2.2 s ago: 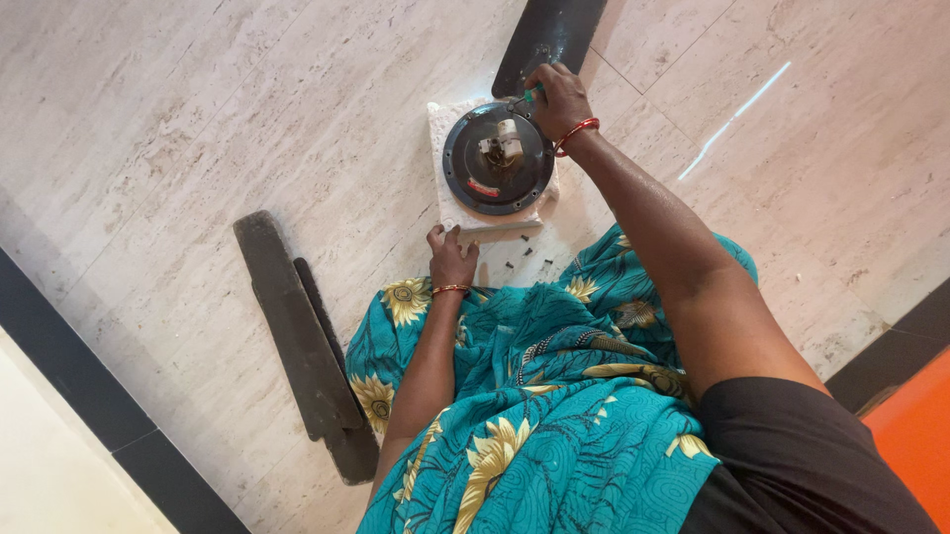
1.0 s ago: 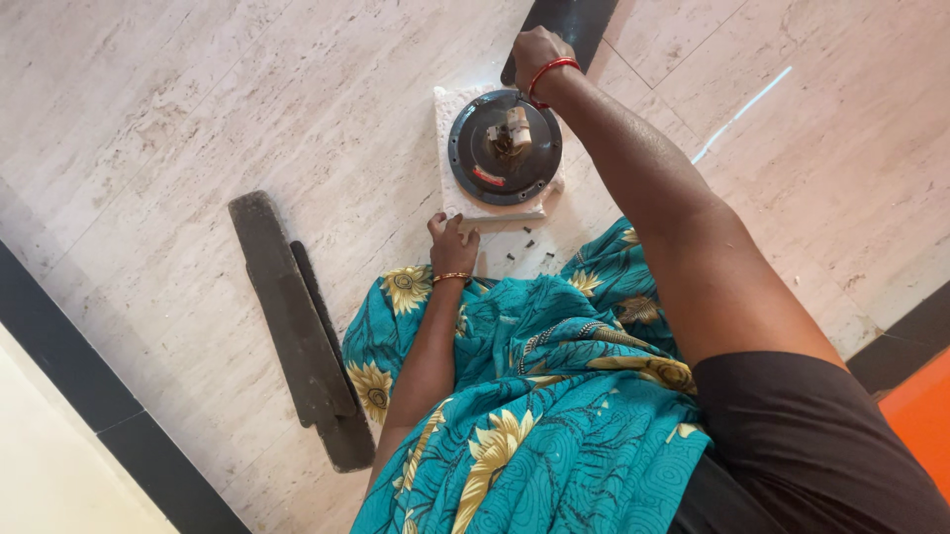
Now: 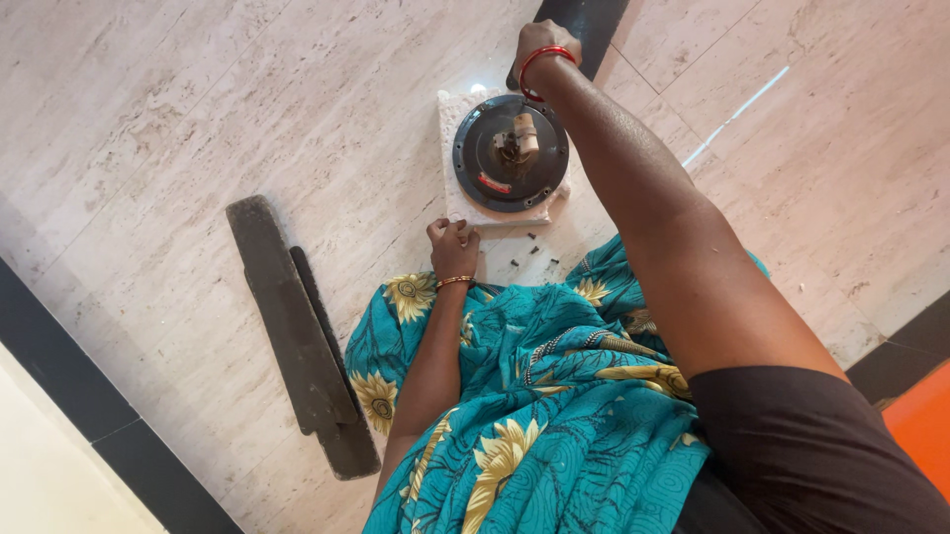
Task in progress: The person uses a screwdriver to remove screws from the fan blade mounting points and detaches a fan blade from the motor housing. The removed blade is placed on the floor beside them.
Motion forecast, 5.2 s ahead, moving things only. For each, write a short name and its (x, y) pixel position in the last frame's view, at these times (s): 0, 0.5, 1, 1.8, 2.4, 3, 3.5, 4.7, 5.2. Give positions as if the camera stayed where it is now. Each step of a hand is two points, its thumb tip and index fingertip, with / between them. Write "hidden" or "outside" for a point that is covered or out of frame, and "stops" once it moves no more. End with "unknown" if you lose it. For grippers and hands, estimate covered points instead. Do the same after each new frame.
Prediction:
right hand: (529, 68)/(538, 53) (525, 83)/(535, 70) (537, 99)/(537, 95) (548, 74)/(548, 74) (545, 73)/(543, 68) (540, 78)/(541, 73) (531, 98)/(511, 93) (534, 95)/(536, 87) (532, 84)/(523, 72)

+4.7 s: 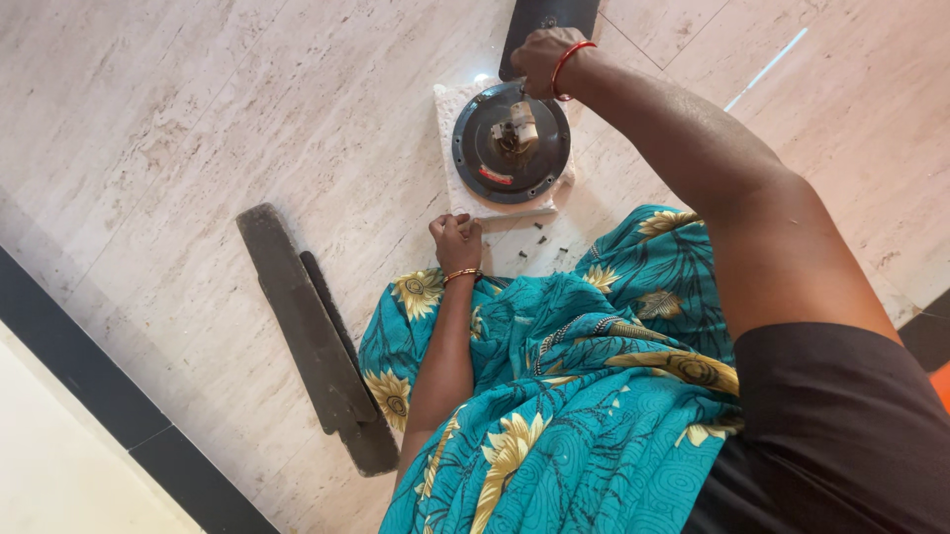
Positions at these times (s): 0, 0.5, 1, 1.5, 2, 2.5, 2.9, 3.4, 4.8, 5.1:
green-handled screwdriver: (524, 85) (525, 85) (531, 73) (537, 59) (574, 70) (559, 65) (560, 66) (561, 67) (531, 87) (533, 83)
right hand: (532, 84)/(534, 76) (529, 73)/(520, 63) (537, 92)/(514, 89) (550, 54)/(542, 44) (592, 58)/(603, 50) (564, 50)/(583, 43) (564, 54)/(582, 44) (569, 59)/(576, 45) (542, 78)/(518, 76) (528, 61)/(540, 49)

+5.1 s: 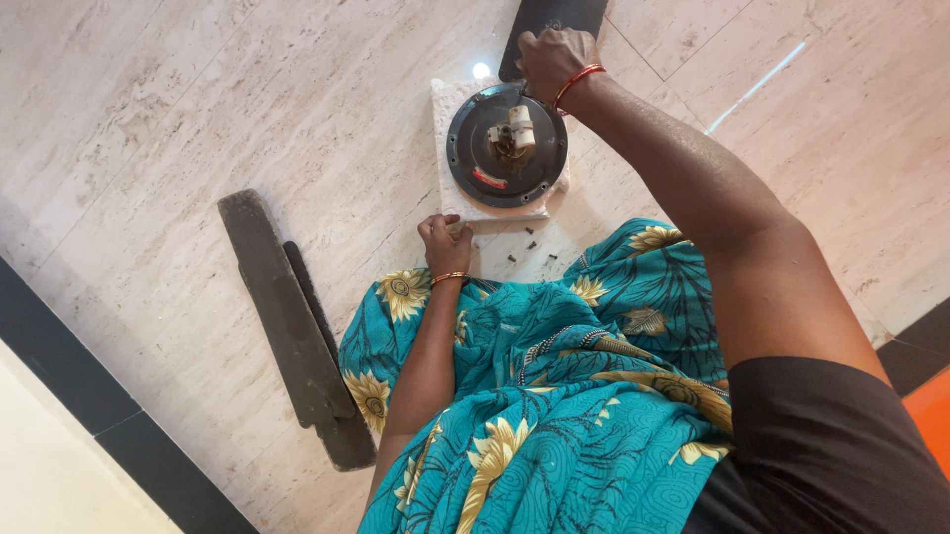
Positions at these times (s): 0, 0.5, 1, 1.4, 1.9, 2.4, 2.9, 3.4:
green-handled screwdriver: (525, 85) (526, 81) (527, 79) (530, 77) (542, 68) (548, 71) (546, 75) (533, 81)
right hand: (522, 62)/(534, 51) (539, 75)/(519, 66) (542, 77)/(525, 60) (539, 84)/(526, 72) (556, 60)/(543, 61) (556, 60)/(554, 57) (553, 64)/(551, 63) (554, 74)/(550, 80)

